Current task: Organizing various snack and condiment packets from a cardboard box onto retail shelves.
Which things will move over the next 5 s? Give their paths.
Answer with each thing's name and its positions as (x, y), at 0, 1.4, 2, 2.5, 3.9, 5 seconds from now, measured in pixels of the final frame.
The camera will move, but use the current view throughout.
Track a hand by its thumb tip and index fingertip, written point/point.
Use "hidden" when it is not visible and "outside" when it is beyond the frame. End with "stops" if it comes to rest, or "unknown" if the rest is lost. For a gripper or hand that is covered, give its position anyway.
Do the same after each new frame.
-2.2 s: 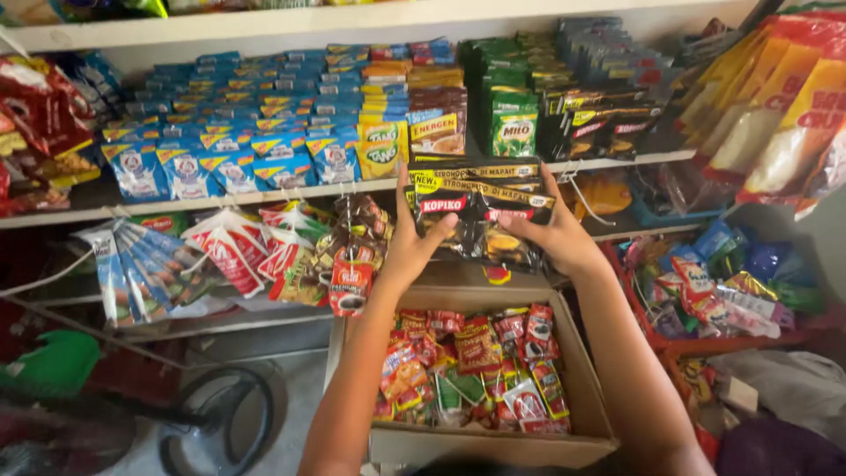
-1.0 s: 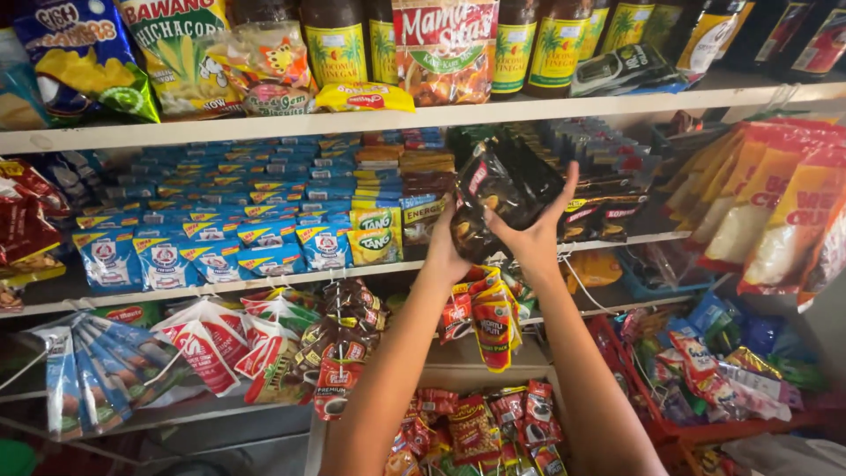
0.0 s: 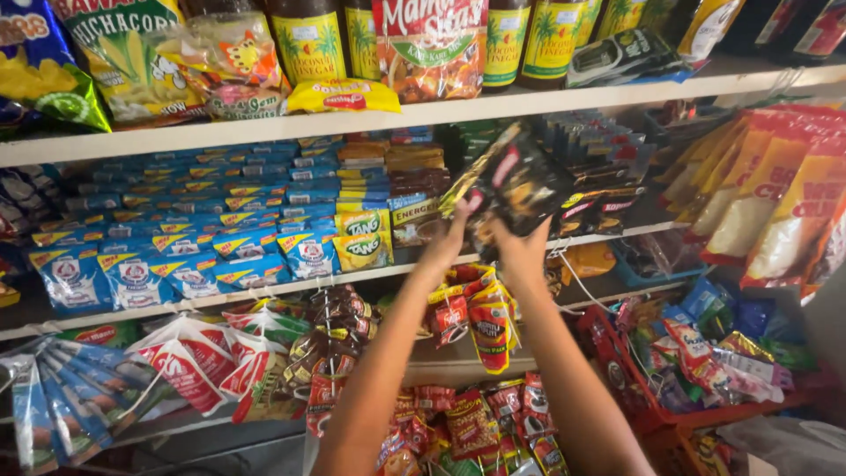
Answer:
black Kopiko coffee sachet bundle: (513, 188) (485, 173) (463, 174) (467, 178) hidden hidden
left hand: (457, 206)/(453, 215) (415, 226)/(430, 191) (447, 237)/(435, 193) (450, 243)/(444, 198) outside outside
right hand: (487, 218)/(526, 188) (471, 204)/(520, 167) (450, 217)/(493, 164) (464, 217)/(484, 168) outside/(463, 469) outside

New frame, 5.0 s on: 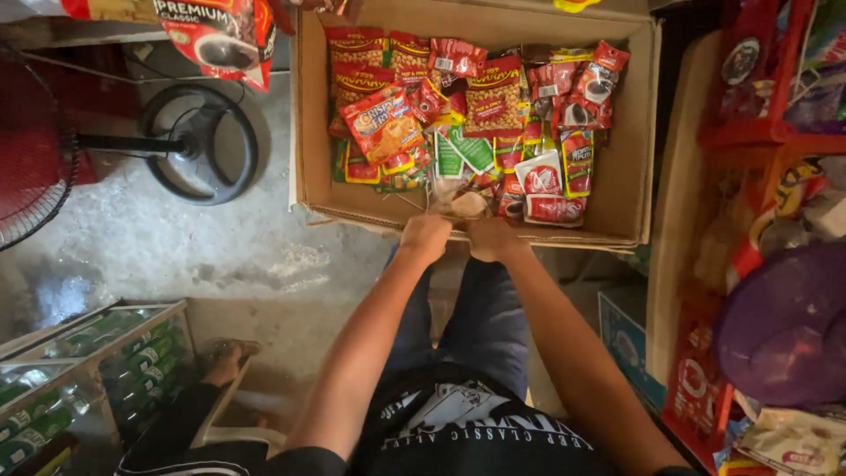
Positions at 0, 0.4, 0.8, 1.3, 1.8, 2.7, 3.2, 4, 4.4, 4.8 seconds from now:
red Nagaraya nut packet: (494, 95) (494, 95) (494, 95) (488, 117) (614, 92) outside outside outside stops
red and yellow Datu Puti soy sauce pouch: hidden hidden hidden hidden hidden hidden hidden (527, 137) (527, 137) (505, 145)
left hand: (437, 238)/(439, 236) (455, 256)/(442, 240) (478, 191)/(481, 183) (461, 182)/(449, 171) (566, 83)/(549, 18) outside (796, 1)/outside (537, 128)/(527, 96) (486, 186)/(485, 179) (474, 207)/(472, 195)
right hand: (477, 243)/(477, 240) (469, 257)/(460, 233) (494, 185)/(486, 173) (504, 157)/(502, 130) (648, 141)/(659, 99) outside outside (666, 15)/outside (514, 196)/(512, 183) (488, 184)/(483, 176)

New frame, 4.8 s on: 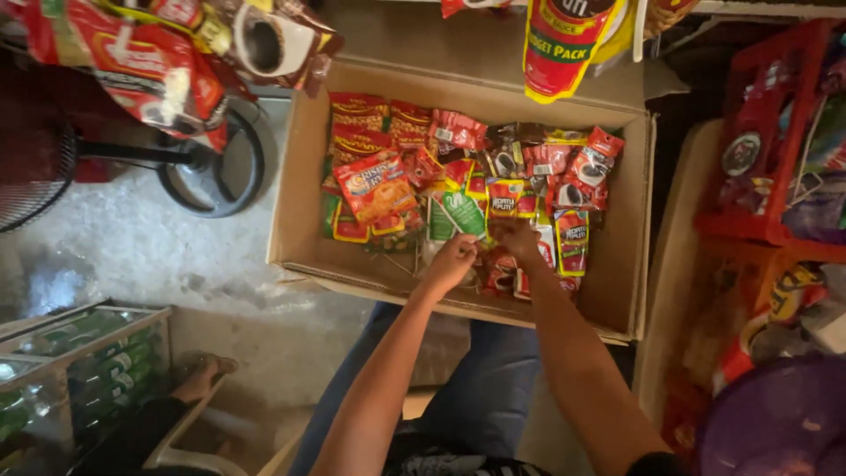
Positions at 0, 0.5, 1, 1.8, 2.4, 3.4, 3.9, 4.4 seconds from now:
red and yellow Datu Puti soy sauce pouch: (509, 205) (514, 214) (739, 188) (769, 46) stops
yellow patis fish sauce pouch: hidden hidden hidden hidden hidden (565, 167) (578, 189) (562, 210)
yellow patis fish sauce pouch: hidden hidden hidden hidden hidden hidden (456, 196) (473, 245)
yellow patis fish sauce pouch: hidden hidden hidden hidden hidden hidden (470, 194) (510, 207)
left hand: (476, 254)/(476, 241) (501, 167)/(505, 154) (635, 77)/(665, 57) (552, 154)/(557, 123) (519, 221)/(522, 214) (501, 258)/(494, 218) (479, 218)/(457, 194) (502, 279)/(509, 239)
right hand: (493, 232)/(489, 223) (509, 232)/(518, 185) (684, 155)/(757, 68) (677, 150)/(673, 101) (580, 187)/(611, 151) (541, 186)/(586, 152) (505, 227)/(498, 188) (537, 219)/(549, 210)

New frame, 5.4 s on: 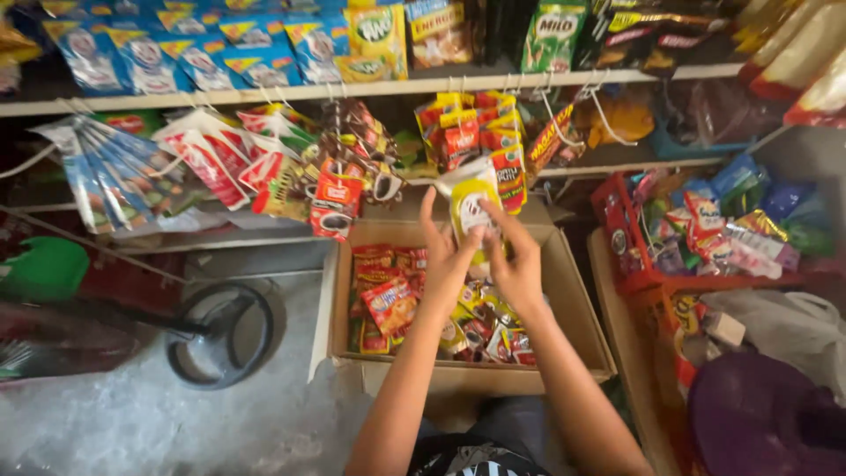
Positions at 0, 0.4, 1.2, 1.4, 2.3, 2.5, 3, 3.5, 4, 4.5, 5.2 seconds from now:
yellow patis fish sauce pouch: (473, 209) (466, 190) (441, 176) stops
yellow patis fish sauce pouch: (436, 321) (436, 321) (436, 321) (436, 321) (434, 317) (456, 279) (471, 178) (467, 179) (463, 179) (447, 180) (447, 180)
yellow patis fish sauce pouch: (460, 306) (460, 306) (460, 306) (460, 306) (460, 306) (460, 306) (460, 306) (460, 306) (460, 306) (444, 307) (438, 300)
left hand: (478, 224)/(441, 189) (483, 225)/(451, 178) (458, 285)/(452, 267) (460, 324)/(458, 312) (433, 310)/(413, 303) (452, 261)/(451, 257) (478, 187)/(461, 152) (474, 189)/(451, 149) (471, 235)/(459, 202) (438, 323)/(436, 311) (422, 321)/(404, 307)
right hand: (486, 233)/(486, 205) (484, 197)/(481, 172) (475, 285)/(469, 266) (476, 324)/(470, 318) (449, 333)/(445, 329) (460, 301)/(460, 277) (485, 192)/(489, 157) (482, 193)/(484, 160) (477, 206)/(476, 171) (453, 327)/(444, 316) (444, 319)/(435, 312)

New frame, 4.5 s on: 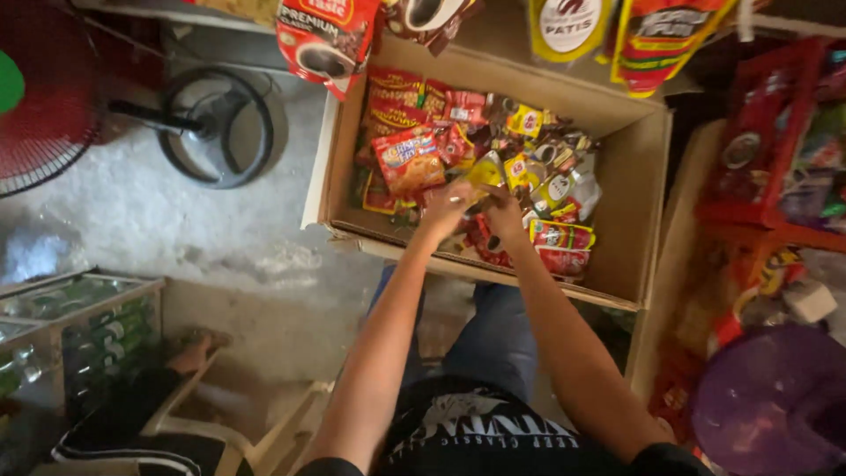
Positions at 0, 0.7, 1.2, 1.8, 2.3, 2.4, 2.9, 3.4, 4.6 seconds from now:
red and yellow Datu Puti soy sauce pouch: (562, 238) (562, 238) (562, 238) (562, 238) (562, 238) (562, 238) (562, 238) (540, 243) (676, 144)
yellow patis fish sauce pouch: (481, 180) (477, 176) (562, 180) (619, 172) (581, 99) (570, 76) stops
left hand: (469, 201)/(470, 184) (451, 199)/(432, 172) (553, 220)/(550, 146) (600, 221)/(587, 95) (566, 189)/(562, 105) (551, 185)/(543, 119) (509, 247)/(510, 231) (488, 260)/(489, 254) (621, 123)/(618, 34)
right hand: (484, 204)/(478, 187) (477, 198)/(468, 186) (537, 184)/(551, 142) (637, 112)/(662, 16) (590, 95)/(609, 28) (581, 121)/(592, 71) (532, 248)/(526, 238) (517, 254)/(528, 236) (657, 167)/(713, 87)

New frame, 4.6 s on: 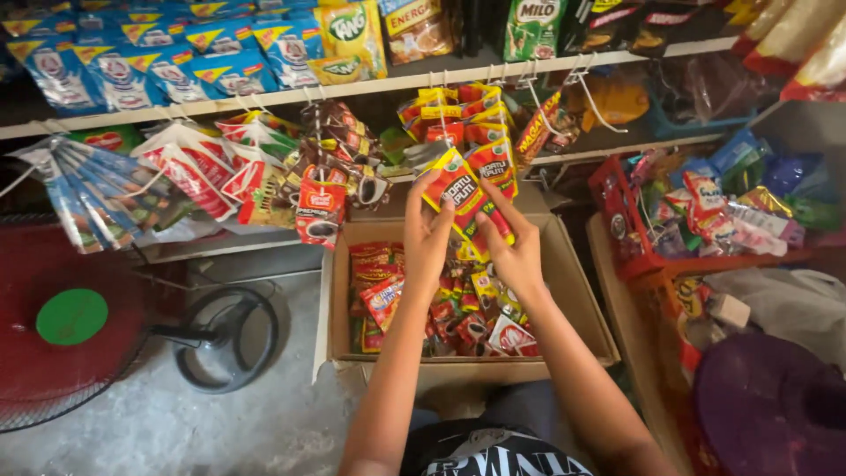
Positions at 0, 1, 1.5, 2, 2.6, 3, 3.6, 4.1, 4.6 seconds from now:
red and yellow Datu Puti soy sauce pouch: (464, 201) (434, 169) stops
red and yellow Datu Puti soy sauce pouch: hidden hidden (449, 301) (441, 303) (438, 297) (475, 264) (488, 194) stops
left hand: (450, 203)/(436, 175) (453, 252)/(441, 228) (470, 345)/(465, 339) (452, 333)/(441, 322) (415, 300)/(429, 301) (476, 244)/(489, 235) (498, 237)/(471, 191) (496, 236)/(477, 193) (492, 238)/(480, 198)
right hand: (480, 218)/(485, 184) (469, 259)/(474, 231) (470, 345)/(466, 339) (449, 339)/(445, 327) (459, 324)/(446, 314) (479, 281)/(491, 253) (500, 212)/(508, 177) stops

